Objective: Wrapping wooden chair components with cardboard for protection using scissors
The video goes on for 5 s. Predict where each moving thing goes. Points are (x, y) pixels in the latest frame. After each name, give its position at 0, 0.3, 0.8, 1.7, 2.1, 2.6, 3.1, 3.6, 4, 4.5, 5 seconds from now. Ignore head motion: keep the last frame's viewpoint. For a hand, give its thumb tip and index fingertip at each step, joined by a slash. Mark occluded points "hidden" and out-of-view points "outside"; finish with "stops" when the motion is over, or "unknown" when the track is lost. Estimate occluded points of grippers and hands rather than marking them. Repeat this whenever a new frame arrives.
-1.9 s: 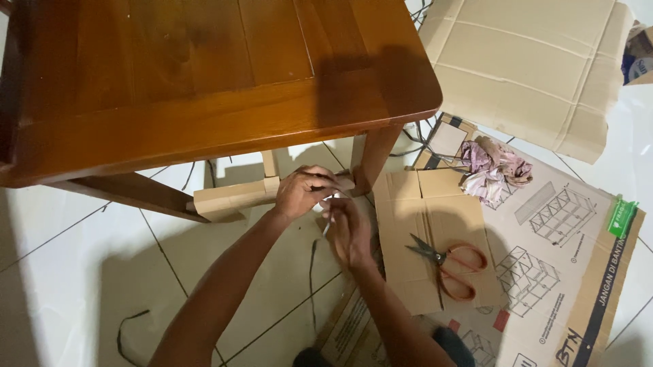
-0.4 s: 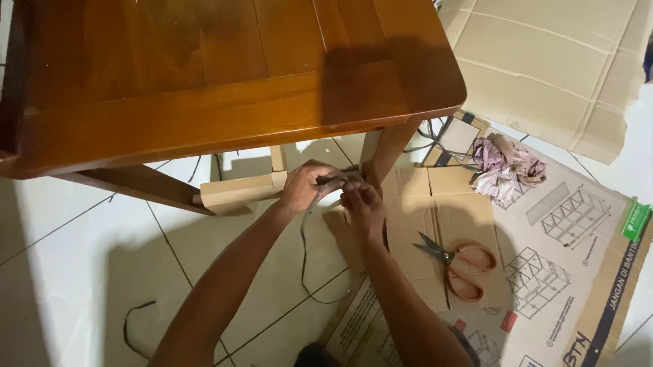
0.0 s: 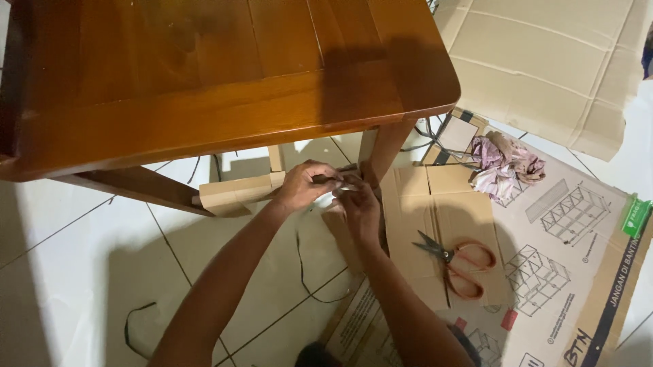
black plastic string: (298, 236) (342, 250) (339, 246) (338, 245) (332, 238) (326, 234) (324, 233) (319, 235) (325, 233) (331, 238) (326, 242)
left hand: (337, 182)/(339, 181) (339, 187)/(340, 185) (340, 187)/(338, 184) (340, 184)/(341, 182) (336, 179)/(336, 179) (332, 169)/(334, 165) (341, 166)/(340, 166) stops
right hand: (339, 190)/(345, 181) (344, 189)/(348, 187) (352, 192)/(351, 177) (344, 191)/(347, 186) (344, 196)/(348, 190) (342, 211)/(344, 208) (347, 200)/(348, 196) (340, 208)/(337, 198) (344, 210)/(344, 192) (361, 200)/(362, 194) (344, 199)/(340, 202)

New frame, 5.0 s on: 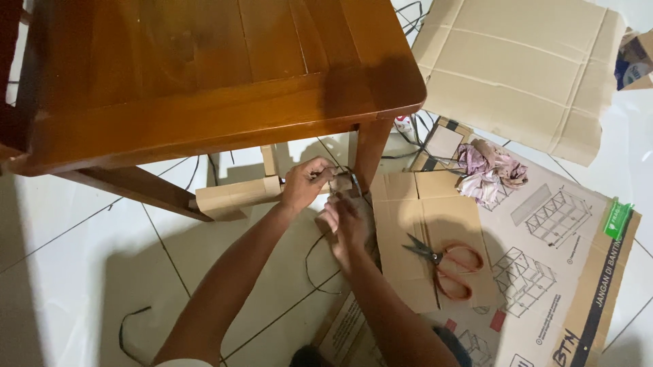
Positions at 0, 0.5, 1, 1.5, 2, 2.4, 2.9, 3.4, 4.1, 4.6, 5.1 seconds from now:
orange-handled scissors: (444, 264) (444, 264) (444, 264) (444, 264) (444, 264) (444, 264) (444, 264) (444, 264) (444, 264) (445, 261) (397, 252)
black plastic string: (318, 241) (320, 243) (319, 244) (321, 244) (322, 243) (323, 244) (323, 243) (321, 246) (304, 281) (307, 267) (329, 278)
left hand: (331, 168)/(333, 166) (334, 178)/(337, 173) (331, 183)/(334, 173) (325, 183)/(324, 164) (324, 181)/(328, 179) (328, 185)/(330, 183) (324, 183)/(326, 182) (324, 181)/(324, 182) (333, 203)/(334, 204) (329, 207)/(332, 207) (324, 209)/(329, 211)
right hand: (336, 201)/(332, 204) (334, 190)/(333, 187) (336, 187)/(338, 186) (333, 187)/(330, 186) (332, 187)/(332, 188) (337, 182)/(331, 186) (329, 184)/(333, 192) (335, 201)/(340, 202) (336, 229)/(338, 226) (433, 275)/(445, 250) (400, 264)/(398, 248)

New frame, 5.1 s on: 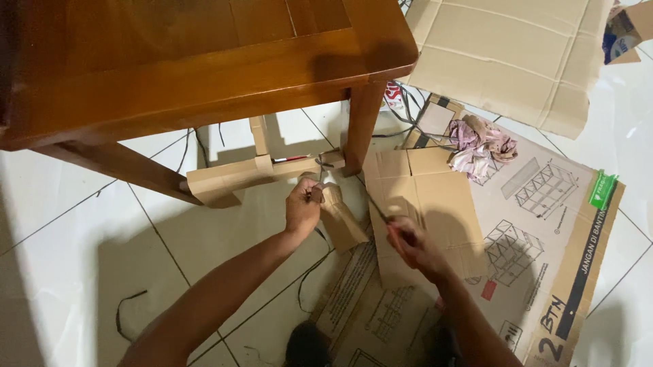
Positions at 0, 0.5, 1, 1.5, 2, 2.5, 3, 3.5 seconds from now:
orange-handled scissors: (391, 226) (354, 216) (343, 203) (347, 202) (369, 212) (416, 202) (413, 229) (413, 229)
black plastic string: (324, 255) (312, 261) (309, 260) (309, 261) (297, 270) (323, 264) (334, 248) (377, 193)
left hand: (317, 188)/(322, 189) (314, 193)/(321, 193) (311, 194)/(318, 194) (313, 193)/(320, 193) (321, 204)/(326, 202) (366, 211)/(364, 207) (398, 185)/(397, 182) (463, 167)/(457, 171)
right hand: (394, 238)/(392, 222) (356, 221)/(345, 205) (339, 207)/(336, 199) (340, 206)/(337, 199) (367, 216)/(367, 205) (414, 216)/(420, 209) (400, 188)/(398, 184) (542, 133)/(556, 132)

